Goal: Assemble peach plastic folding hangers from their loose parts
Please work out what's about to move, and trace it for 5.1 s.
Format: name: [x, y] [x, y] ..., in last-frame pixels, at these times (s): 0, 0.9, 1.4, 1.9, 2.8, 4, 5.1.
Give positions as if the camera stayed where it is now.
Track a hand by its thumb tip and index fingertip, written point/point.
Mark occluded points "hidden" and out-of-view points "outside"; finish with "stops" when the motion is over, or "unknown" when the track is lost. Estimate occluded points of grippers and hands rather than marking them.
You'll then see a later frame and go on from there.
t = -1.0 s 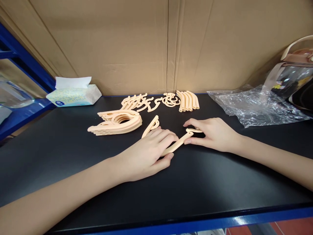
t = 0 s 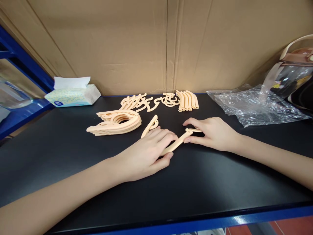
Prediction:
peach curved hanger link piece: [194, 131] [191, 134] [191, 135] [194, 136] [196, 139] stops
left hand: [171, 152]/[180, 146] [169, 151]/[179, 145] [169, 152]/[179, 143] [172, 149]/[173, 135] [173, 153]/[174, 140] [174, 153]/[177, 141] [173, 153]/[177, 140]
right hand: [183, 140]/[186, 127] [187, 139]/[187, 138] [188, 140]/[191, 139] [187, 143]/[191, 140] [186, 147]/[193, 142] [185, 150]/[203, 144] [186, 146]/[193, 143]

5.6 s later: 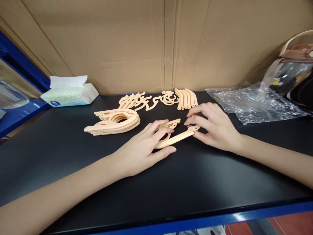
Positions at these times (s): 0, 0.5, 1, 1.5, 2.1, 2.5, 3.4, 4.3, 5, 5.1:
peach U-shaped hanger body: [166, 136] [165, 139] [164, 140] [164, 140] [164, 141] [164, 141] [165, 140] [169, 149] [166, 142] [166, 142]
peach curved hanger link piece: [195, 128] [180, 130] [178, 137] [179, 138] [180, 138] [180, 138] [180, 137] [185, 145] [183, 140] [184, 140]
left hand: [174, 149]/[175, 134] [174, 148]/[175, 134] [177, 154]/[175, 134] [178, 155]/[175, 131] [177, 155]/[175, 133] [176, 154]/[174, 134] [176, 154]/[175, 135] [179, 165]/[179, 144] [180, 161]/[171, 132] [181, 161]/[172, 132]
right hand: [192, 126]/[188, 125] [186, 134]/[181, 129] [191, 138]/[181, 139] [197, 136]/[183, 141] [191, 135]/[184, 140] [187, 137]/[183, 139] [186, 136]/[182, 136] [185, 149]/[189, 144] [185, 146]/[189, 144] [185, 145]/[189, 144]

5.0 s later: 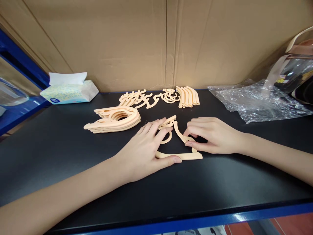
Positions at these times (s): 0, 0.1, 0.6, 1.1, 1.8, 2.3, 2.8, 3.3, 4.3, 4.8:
right hand: [186, 145]/[190, 142] [186, 144]/[190, 142] [186, 143]/[188, 140] [186, 140]/[182, 135] stops

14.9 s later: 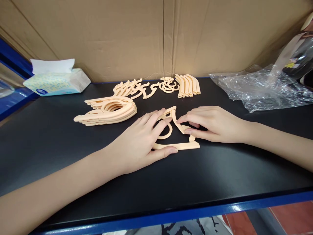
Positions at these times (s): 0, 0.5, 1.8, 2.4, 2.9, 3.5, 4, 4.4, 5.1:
peach U-shaped hanger body: [165, 132] hidden [165, 132] [165, 132] [164, 132] [166, 131] [169, 136] [171, 137] [170, 131]
peach curved hanger link piece: [182, 128] [182, 128] [183, 128] [182, 129] [182, 129] [186, 127] [193, 132] [194, 136] [199, 128]
right hand: [186, 132]/[180, 126] [186, 132]/[179, 125] [185, 132]/[180, 126] [184, 132]/[180, 125] [185, 134]/[177, 118] [186, 122]/[177, 101] [187, 122]/[182, 105] [188, 129]/[182, 104] [192, 119]/[187, 80]

